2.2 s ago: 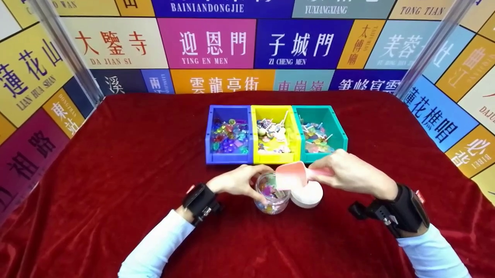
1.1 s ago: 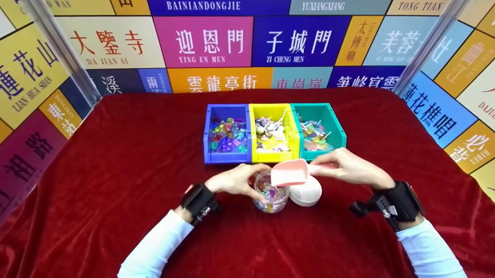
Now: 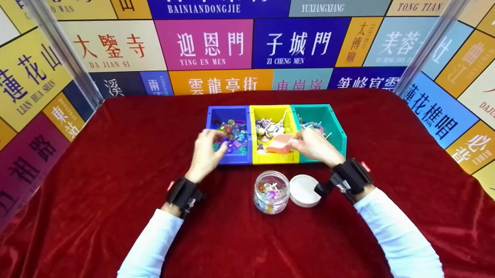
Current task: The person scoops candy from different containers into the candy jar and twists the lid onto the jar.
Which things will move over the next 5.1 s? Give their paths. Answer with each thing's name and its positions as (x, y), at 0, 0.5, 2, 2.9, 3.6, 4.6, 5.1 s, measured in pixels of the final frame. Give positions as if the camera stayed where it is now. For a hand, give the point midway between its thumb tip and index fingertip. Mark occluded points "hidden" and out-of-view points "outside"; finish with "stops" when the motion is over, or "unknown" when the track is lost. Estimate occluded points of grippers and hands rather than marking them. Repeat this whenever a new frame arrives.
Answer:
pink plastic scoop: (283, 144) (279, 145) (270, 139) (268, 140) hidden (273, 132) (278, 133)
scoopful of wrapped lollipops: hidden hidden hidden (264, 133) hidden (271, 134) (277, 136)
left hand: (230, 135) (211, 128) (215, 131) stops
right hand: (295, 143) (294, 139) (284, 137) (281, 138) unknown

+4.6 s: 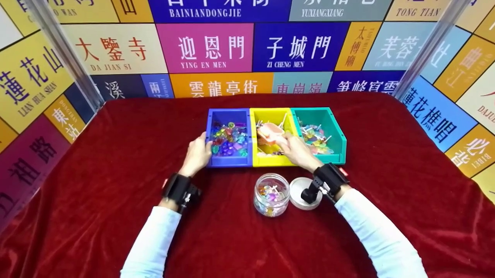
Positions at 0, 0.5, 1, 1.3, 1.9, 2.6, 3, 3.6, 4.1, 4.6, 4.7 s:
pink plastic scoop: (273, 134) (279, 135) (287, 149) (290, 162) (292, 173) (291, 177) (292, 175) (324, 136) (326, 140) (322, 142) (319, 143)
scoopful of wrapped lollipops: (271, 137) (277, 139) (280, 152) (281, 166) (280, 183) (270, 192) stops
left hand: (214, 133) (216, 133) (243, 135) (267, 162) (275, 188) (275, 189) (274, 187) (258, 154) (216, 131) (214, 134) (213, 135)
right hand: (283, 138) (290, 141) (306, 153) (311, 164) (312, 172) (310, 178) (313, 174) (339, 135) (339, 136) (338, 138) (336, 140)

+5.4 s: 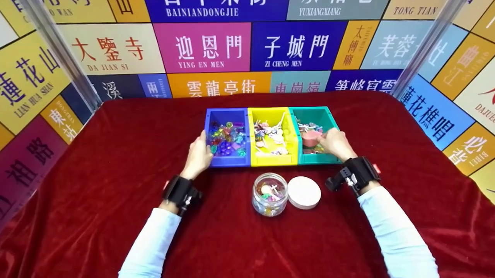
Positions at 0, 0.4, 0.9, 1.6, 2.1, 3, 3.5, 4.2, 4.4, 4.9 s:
pink plastic scoop: (312, 138) (311, 137) (312, 135) (315, 135) (319, 136) (327, 137) (318, 139) (300, 156) (296, 166) (296, 175)
scoopful of translucent colorful lollipops: hidden hidden (308, 131) (309, 132) (311, 134) (315, 131) (310, 135) (295, 157) (293, 168) (293, 179)
left hand: (211, 135) (211, 135) (212, 135) (212, 135) (215, 133) (247, 150) (266, 171) (270, 186) stops
right hand: (327, 139) (325, 140) (321, 138) (325, 138) (330, 140) (340, 143) (334, 146) (320, 159) (318, 166) (317, 172)

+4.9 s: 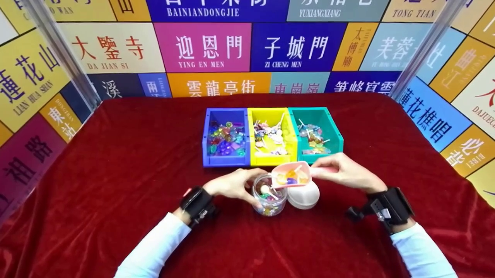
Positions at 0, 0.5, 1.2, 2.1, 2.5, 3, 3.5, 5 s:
pink plastic scoop: (295, 175) (294, 176) (293, 177) (291, 176) (291, 177) (289, 154) (287, 146) (270, 146)
scoopful of translucent colorful lollipops: (292, 178) (292, 179) (268, 192) stops
left hand: (270, 186) (270, 186) (270, 187) (270, 187) (269, 185) (260, 163) (234, 135) (210, 135)
right hand: (315, 172) (314, 174) (313, 175) (312, 174) (312, 173) (307, 154) (302, 145) (287, 142)

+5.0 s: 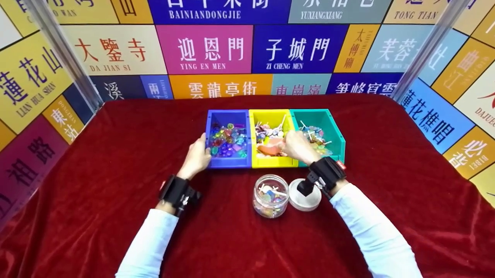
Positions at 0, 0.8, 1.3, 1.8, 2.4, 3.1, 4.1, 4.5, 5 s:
pink plastic scoop: (271, 148) (268, 144) (268, 141) (267, 140) (269, 137) (270, 133) (276, 132) (277, 131) (282, 133)
left hand: (211, 137) (212, 137) (212, 137) (212, 137) (212, 137) (212, 137) (212, 137) (218, 127) (251, 145)
right hand: (288, 144) (282, 142) (280, 142) (278, 144) (279, 142) (278, 136) (286, 137) (288, 137) (295, 140)

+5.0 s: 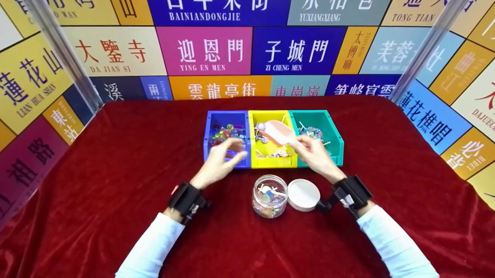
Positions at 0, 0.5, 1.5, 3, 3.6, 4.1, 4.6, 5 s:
pink plastic scoop: (281, 134) (292, 146) (293, 176) (294, 177) (293, 174) (280, 155) (259, 144) (246, 146)
scoopful of wrapped lollipops: (264, 130) (268, 137) (275, 184) (267, 188) stops
left hand: (250, 146) (270, 177) (274, 191) (274, 192) (269, 180) (238, 140) (213, 133) (212, 136)
right hand: (294, 141) (309, 153) (313, 178) (315, 181) (314, 175) (298, 158) (276, 146) (262, 143)

